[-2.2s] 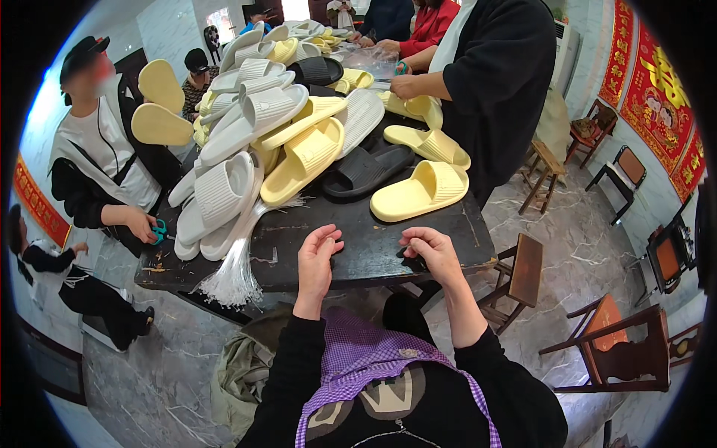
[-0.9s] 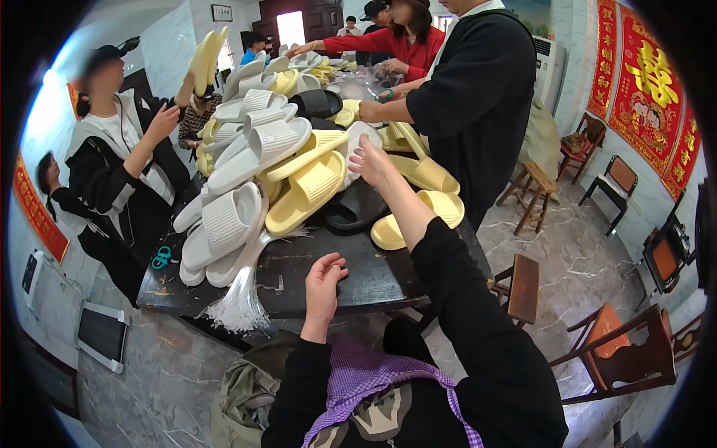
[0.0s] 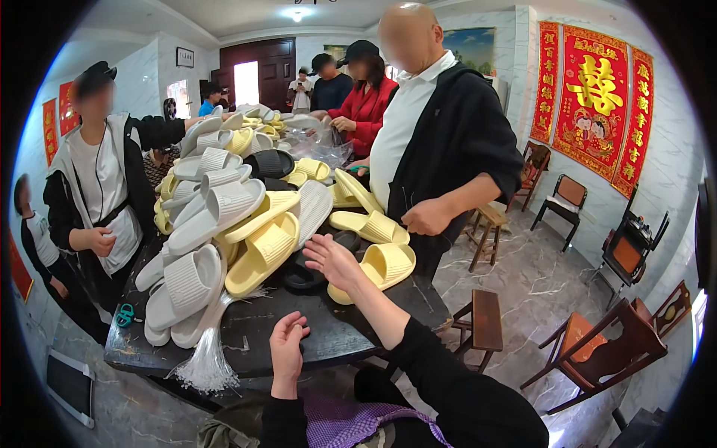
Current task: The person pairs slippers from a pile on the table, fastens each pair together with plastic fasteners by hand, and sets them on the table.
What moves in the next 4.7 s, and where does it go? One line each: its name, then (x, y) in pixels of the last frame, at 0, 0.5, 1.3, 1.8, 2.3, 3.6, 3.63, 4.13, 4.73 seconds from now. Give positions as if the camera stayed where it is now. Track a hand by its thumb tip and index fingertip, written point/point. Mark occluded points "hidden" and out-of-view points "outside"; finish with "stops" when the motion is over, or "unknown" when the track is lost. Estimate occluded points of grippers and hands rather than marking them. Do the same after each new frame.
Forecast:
left hand: (299, 325)/(298, 314) (298, 327)/(297, 315) (296, 327)/(296, 316) (297, 323)/(296, 311) (296, 324)/(294, 312) (302, 324)/(300, 312) (302, 324)/(299, 312) (291, 329)/(287, 310) (288, 339)/(278, 314)
right hand: (327, 235)/(312, 237) (318, 247)/(306, 250) (308, 262)/(298, 259) (347, 372)/(338, 361) (373, 360)/(365, 353) (421, 323)/(410, 317) (421, 322)/(410, 316) (425, 308)/(409, 297) (431, 305)/(419, 295)

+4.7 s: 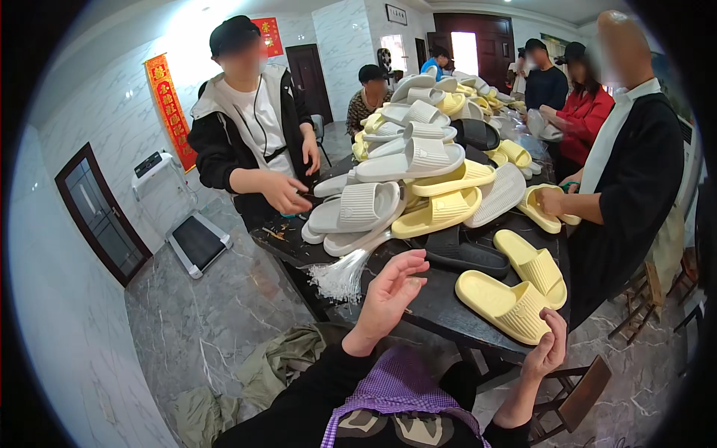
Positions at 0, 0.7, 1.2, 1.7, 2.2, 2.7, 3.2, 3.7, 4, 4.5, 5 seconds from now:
yellow slipper: (506, 307) (504, 312) (503, 310) (499, 311) (516, 312) (512, 358) (507, 316) (503, 315) (514, 311) (513, 307) (517, 306)
yellow slipper: (531, 265) (531, 265) (531, 265) (531, 265) (531, 265) (520, 290) (444, 309) (439, 317) (459, 304) (470, 288) (470, 288)
left hand: (417, 282)/(422, 258) (466, 291)/(470, 268) (463, 282)/(469, 262) (457, 274)/(461, 259) (458, 273)/(461, 258) (480, 278)/(488, 267) (420, 319)/(429, 314) (419, 330)/(429, 323) (442, 312)/(451, 305) (410, 287)/(407, 276) (326, 273)/(328, 261)
right hand: (550, 331)/(548, 315) (555, 333)/(563, 321) (552, 325)/(560, 306) (537, 311)/(542, 281) (548, 310)/(545, 298) (560, 333)/(556, 319) (529, 275)/(525, 271) (525, 288)/(523, 266) (531, 297)/(527, 268) (529, 301)/(532, 274) (363, 310)/(354, 298)

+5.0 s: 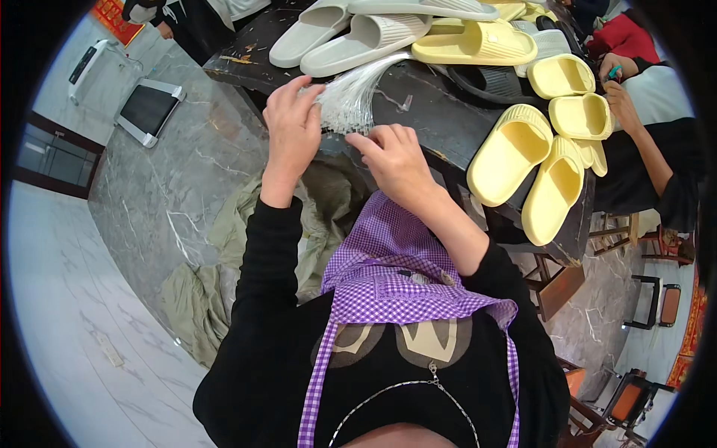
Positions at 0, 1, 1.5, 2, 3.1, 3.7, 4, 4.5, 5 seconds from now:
yellow slipper: (553, 190) (553, 190) (553, 190) (553, 190) (551, 200) (551, 211) (550, 212) (554, 212) (539, 211)
thin plastic fastener: hidden (475, 154) (470, 119) (478, 207) (535, 229) (526, 260) (523, 244) (510, 261) (549, 194)
left hand: (315, 106)/(320, 88) (352, 121)/(359, 105) (346, 95)/(354, 83) (487, 151)/(493, 161) (541, 218)/(541, 231) (527, 255)/(525, 269) (510, 254)/(511, 269) (545, 221)/(546, 227) (556, 199)/(557, 202)
right hand: (372, 158)/(360, 140) (489, 184)/(497, 183) (507, 174)/(508, 172) (471, 245)/(480, 241) (562, 188)/(576, 161) (559, 200)/(576, 173) (557, 203)/(576, 174) (562, 207)/(576, 175) (571, 166)/(571, 166)

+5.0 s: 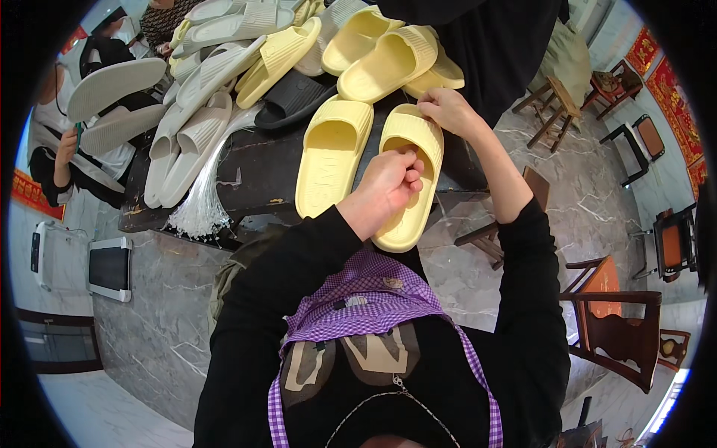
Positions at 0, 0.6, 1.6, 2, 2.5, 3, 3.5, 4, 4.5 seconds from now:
yellow slipper: (410, 174) (412, 181) (400, 178) (402, 178) (399, 180) (399, 185) (401, 185) (403, 179) (395, 199)
thin plastic fastener: (410, 151) (416, 139) (347, 129) (357, 118) (362, 110) (358, 108) (366, 115) (350, 129) (345, 123)
left hand: (413, 152)/(415, 154) (402, 157)/(409, 150) (320, 152)/(327, 135) (321, 159)/(334, 121) (303, 111)/(353, 110) (327, 83)/(376, 98) (366, 113)/(369, 120) (335, 149)/(335, 152) (330, 138)/(334, 137)
right hand: (417, 107)/(423, 106) (409, 103)/(412, 100) (362, 114)/(360, 115) (361, 110)/(361, 113) (365, 106)/(361, 105) (364, 109)/(359, 102) (370, 106)/(366, 102) (369, 102)/(366, 98) (356, 118)/(355, 120)

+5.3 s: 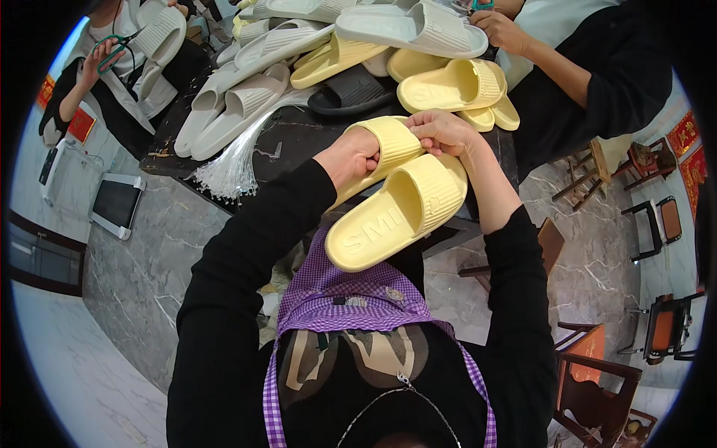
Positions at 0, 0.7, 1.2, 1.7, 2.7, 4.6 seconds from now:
yellow slipper: (399, 211) (398, 200) (401, 200) (401, 201) (402, 200) (339, 119)
yellow slipper: (378, 155) (366, 156) (375, 162) (380, 158) (377, 162) (279, 78)
thin plastic fastener: (403, 125) (412, 109) (418, 110) (421, 116) (422, 120) hidden
left hand: (399, 131)/(405, 134) (375, 111)/(377, 100) (415, 119)/(412, 118) (416, 116)/(416, 120) (420, 125)/(420, 127) (243, 140)/(255, 135)
right hand: (408, 134)/(400, 133) (416, 114)/(414, 117) (422, 110)/(420, 111) (429, 118)/(429, 116) (428, 120)/(428, 120) (397, 46)/(392, 21)

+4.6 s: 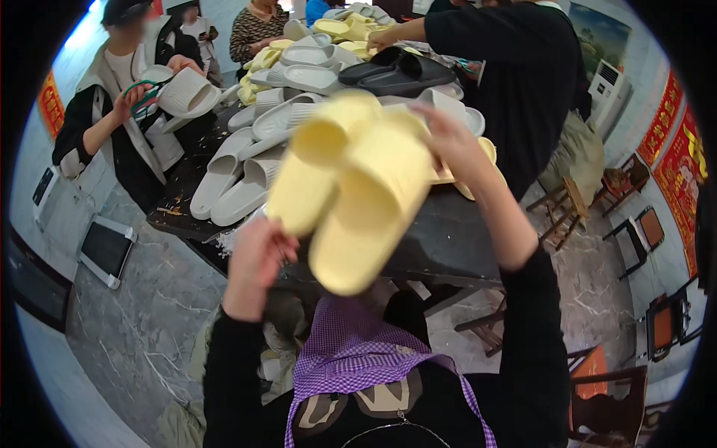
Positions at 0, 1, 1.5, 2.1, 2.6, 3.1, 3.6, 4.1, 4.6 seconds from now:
yellow slipper: (372, 202) (330, 108) stops
yellow slipper: (317, 159) (282, 95) stops
black slipper: (387, 67) (384, 68) (394, 26) (395, 230) (392, 192) (402, 191) stops
black slipper: (409, 77) (394, 85) (428, 54) (452, 260) (456, 247) (453, 238) (461, 220) stops
left hand: (279, 214)/(288, 210) (258, 206)/(252, 183) (257, 225)/(251, 197) (218, 145)/(218, 97) (301, 201)/(297, 193) (359, 214)/(351, 200) (290, 216)/(286, 208) (300, 213)/(298, 215) (293, 227)/(292, 228)
right hand: (419, 137)/(411, 111) (404, 64)/(407, 60) (437, 25)/(438, 26) (455, 213)/(445, 202) (447, 208)/(423, 196) (456, 228)/(443, 203) (342, 225)/(335, 211) (303, 205)/(302, 210) (326, 197)/(328, 199)

